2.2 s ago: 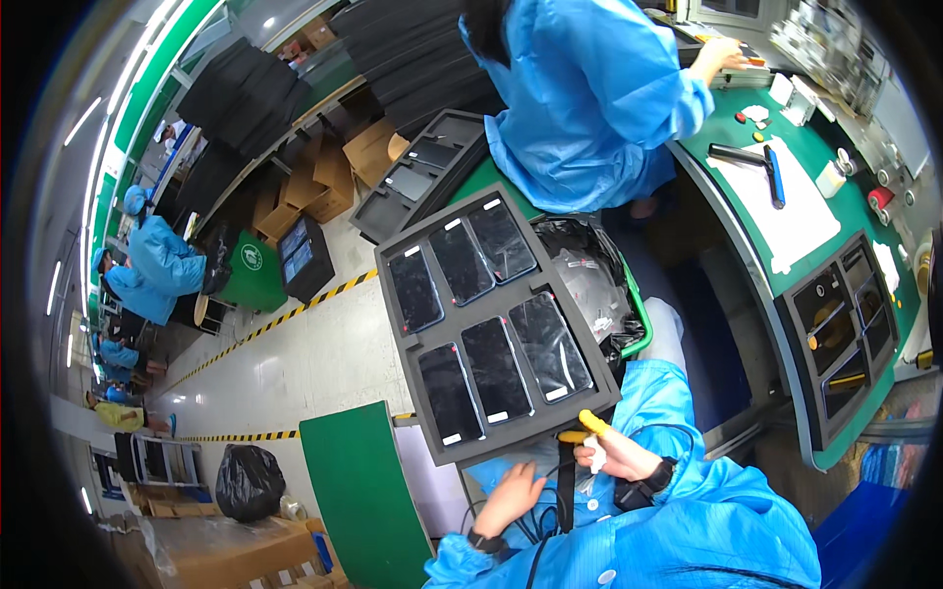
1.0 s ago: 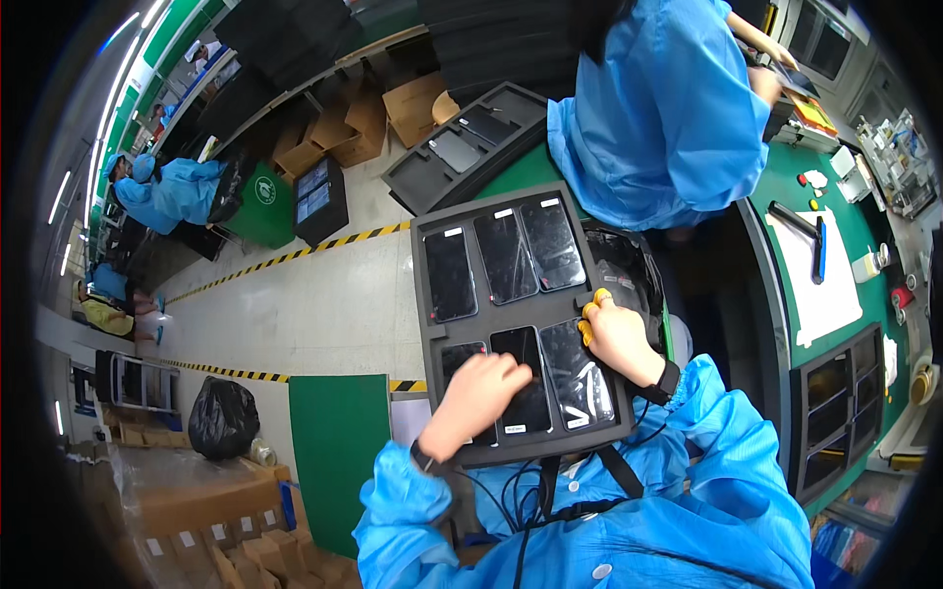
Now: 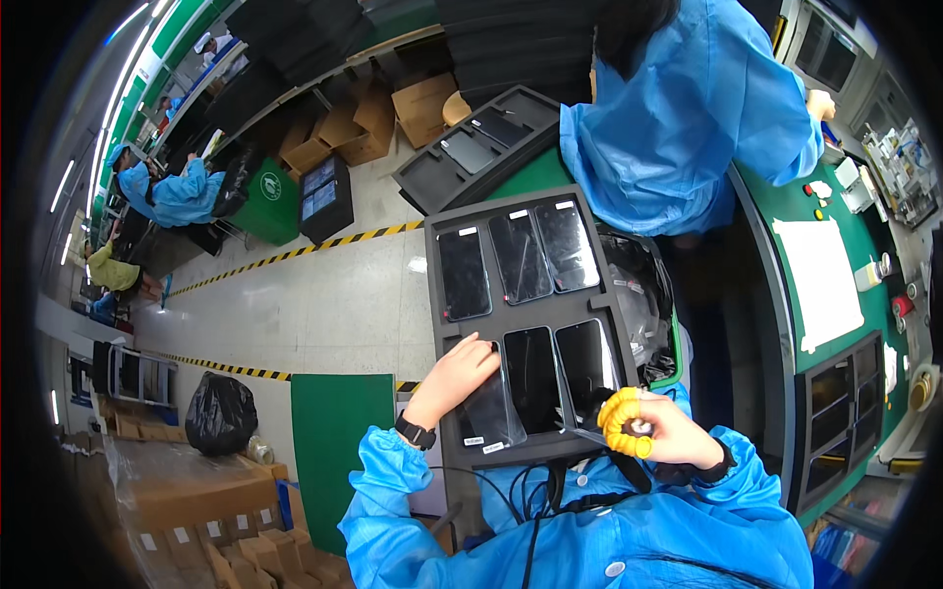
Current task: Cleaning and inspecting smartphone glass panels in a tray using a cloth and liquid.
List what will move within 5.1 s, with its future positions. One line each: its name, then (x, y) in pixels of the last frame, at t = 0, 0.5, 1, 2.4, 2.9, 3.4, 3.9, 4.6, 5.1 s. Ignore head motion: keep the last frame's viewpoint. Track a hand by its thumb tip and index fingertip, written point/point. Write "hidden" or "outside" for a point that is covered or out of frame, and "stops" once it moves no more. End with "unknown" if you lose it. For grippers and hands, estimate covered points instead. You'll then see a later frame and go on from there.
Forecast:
white cleaning cloth: (639, 427) (576, 474) hidden hidden hidden hidden hidden hidden hidden
clear protective film: (495, 412) (514, 433) (541, 460) (510, 385) (507, 405) (494, 408) (497, 407) (448, 399) (611, 466)
left hand: (487, 371)/(492, 363) (503, 518)/(513, 505) (500, 496)/(518, 466) (501, 418)/(503, 395) (514, 439)/(515, 423) (483, 440)/(512, 416) (494, 445)/(503, 423) (473, 447)/(472, 439) (602, 493)/(625, 483)
right hand: (611, 447)/(612, 437) (554, 493)/(540, 477) (568, 291)/(571, 277) (530, 234)/(533, 226) (487, 395)/(479, 395) (466, 316)/(462, 305) (477, 309)/(464, 306) (556, 289)/(544, 277) (652, 494)/(623, 448)

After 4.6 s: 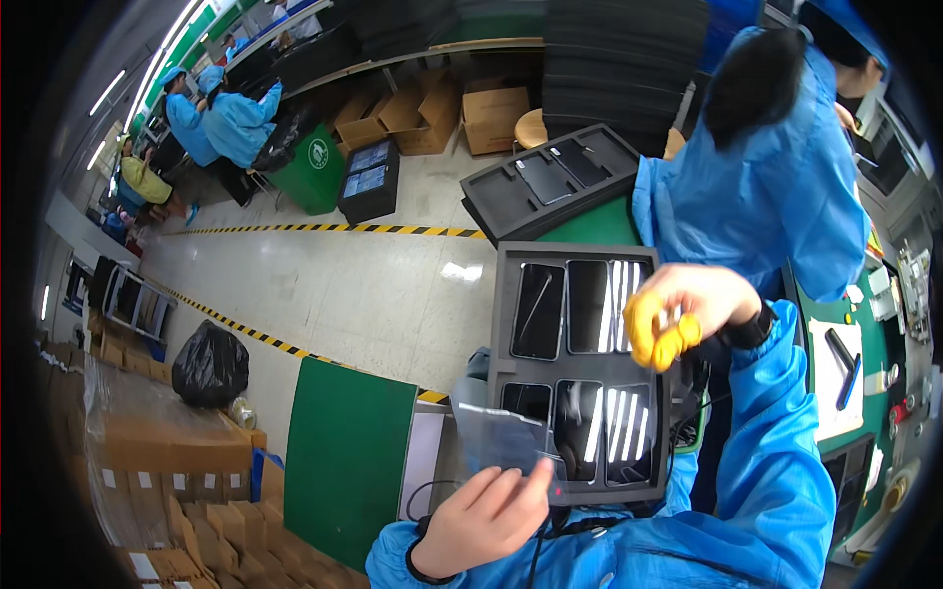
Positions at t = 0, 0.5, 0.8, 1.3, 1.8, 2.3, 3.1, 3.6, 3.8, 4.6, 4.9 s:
white cleaning cloth: hidden hidden hidden hidden (652, 499) (633, 481) (606, 401) (613, 381) (610, 445) (629, 476) (623, 395)
clear protective film: (504, 442) (651, 528) (703, 464) hidden hidden hidden hidden hidden hidden hidden hidden
left hand: (533, 499)/(535, 491) (633, 549)/(660, 544) (631, 520)/(644, 488) (569, 521)/(570, 500) (640, 497)/(640, 482) (596, 505)/(591, 494) (493, 481)/(495, 478) stops
right hand: (662, 372)/(647, 353) (677, 555)/(663, 513) (728, 457)/(732, 447) (690, 385)/(688, 370) (693, 465)/(632, 453) (639, 491)/(636, 473) (628, 417)/(618, 404) (631, 399)/(622, 385) (632, 456)/(626, 447) (655, 477)/(649, 470) (640, 411)/(628, 396)

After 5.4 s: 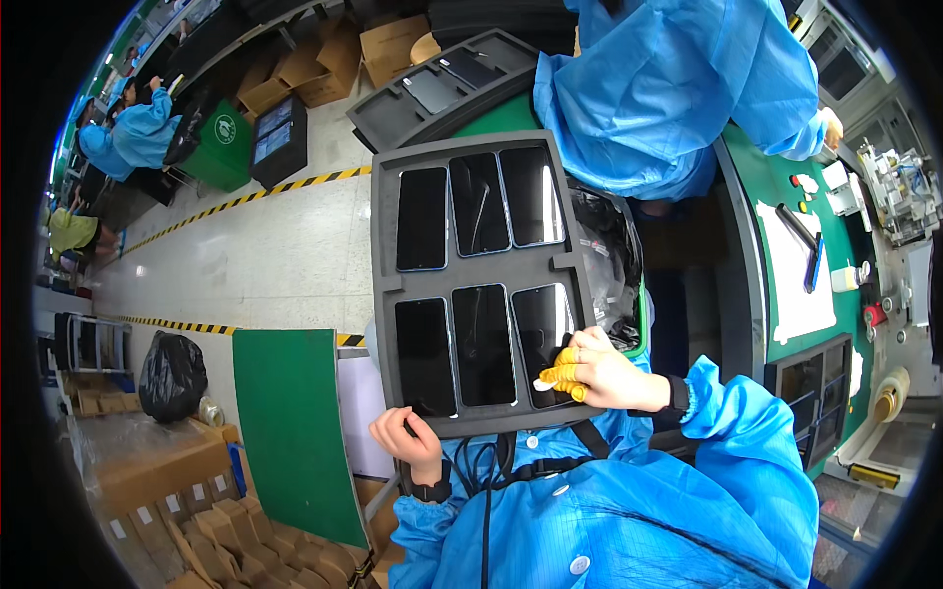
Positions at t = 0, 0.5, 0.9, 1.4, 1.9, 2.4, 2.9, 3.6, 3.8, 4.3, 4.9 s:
white cleaning cloth: (542, 384) (558, 402) (537, 354) (507, 288) (489, 298) (480, 366) (476, 416) (470, 417) (478, 369) (520, 361) (499, 341)
left hand: (407, 414)/(407, 411) (409, 414)/(409, 409) (410, 412)/(410, 408) (411, 414)/(413, 410) (415, 418)/(414, 414) (415, 415)/(414, 411) (420, 416)/(418, 412) (420, 413)/(417, 408) (427, 415)/(419, 413) (462, 411)/(461, 402) (429, 415)/(414, 412)
right hand: (571, 391)/(555, 383) (587, 404)/(582, 398) (598, 387)/(598, 381) (524, 294)/(515, 281) (510, 310)/(499, 297) (502, 365)/(495, 355) (503, 412)/(493, 406) (498, 418)/(490, 412) (498, 375)/(492, 367) (537, 368)/(528, 354) (515, 352)/(512, 334)

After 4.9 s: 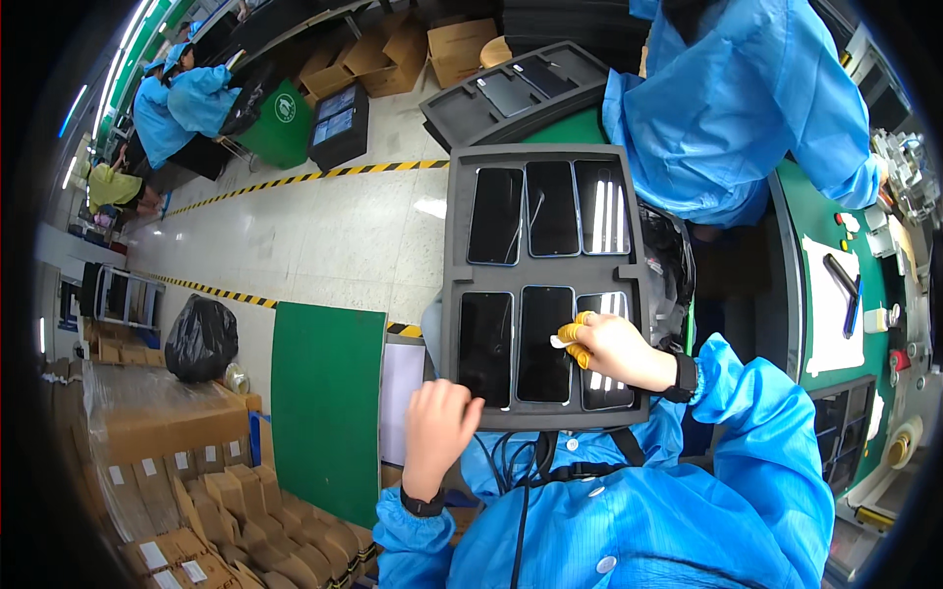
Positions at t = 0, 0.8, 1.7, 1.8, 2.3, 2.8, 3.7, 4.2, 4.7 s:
white cleaning cloth: (557, 342) (511, 392) (506, 388) (484, 368) (516, 279) (490, 380) (475, 399) (471, 339) (487, 409)
left hand: (480, 405)/(467, 400) (445, 391)/(440, 381) (443, 393)/(439, 383) (446, 391)/(441, 380) (442, 390)/(442, 383) (457, 355)/(426, 354) (442, 329)/(417, 336) stops
right hand: (570, 353)/(570, 335) (528, 405)/(525, 392) (523, 400)/(521, 384) (496, 374)/(501, 361) (530, 284)/(525, 273) (513, 388)/(511, 379) (504, 396)/(497, 387) (497, 357)/(490, 342) (514, 413)/(511, 405)

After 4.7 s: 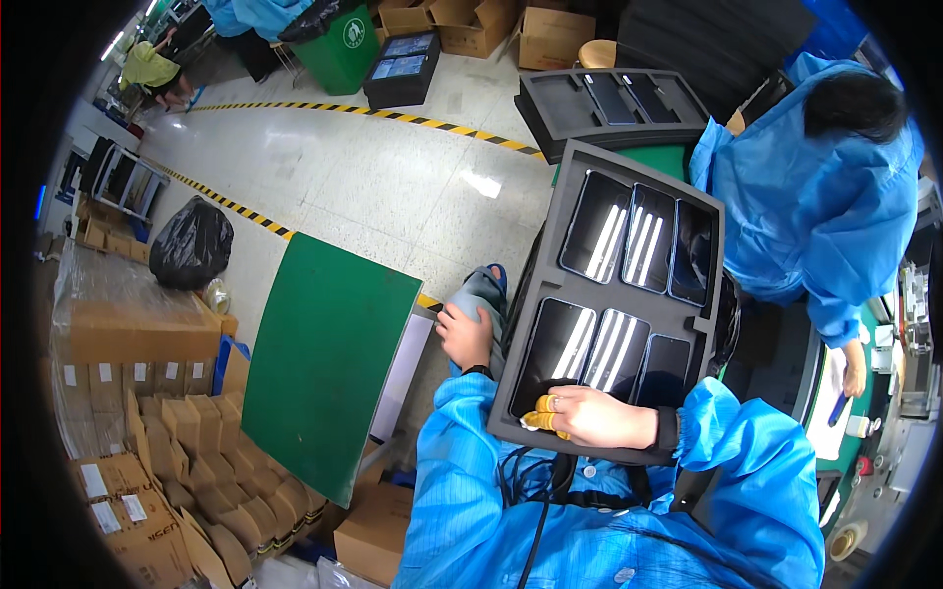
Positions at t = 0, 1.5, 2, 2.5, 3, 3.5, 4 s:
white cleaning cloth: (529, 421) (576, 293) (544, 307) (524, 353) (579, 313) (587, 327) (568, 305)
right hand: (558, 432)/(556, 422) (589, 320)/(586, 304) (558, 332)/(556, 318) (540, 370)/(541, 359) (596, 329)/(596, 314) (599, 338)/(603, 325) (584, 325)/(581, 309)

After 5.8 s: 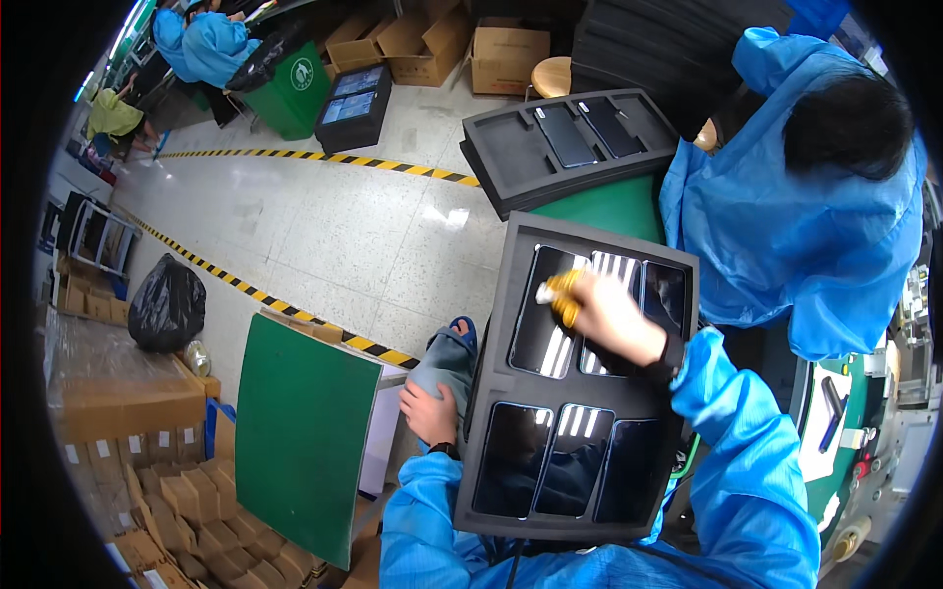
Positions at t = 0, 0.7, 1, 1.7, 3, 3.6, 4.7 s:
white cleaning cloth: (544, 293) (510, 367) (536, 273) (516, 355) (567, 245) (543, 398) (562, 298)
right hand: (564, 304)/(567, 292) (535, 377)/(529, 364) (555, 288)/(548, 274) (539, 360)/(540, 350) (582, 256)/(580, 244) (574, 389)/(565, 374) (583, 310)/(580, 299)

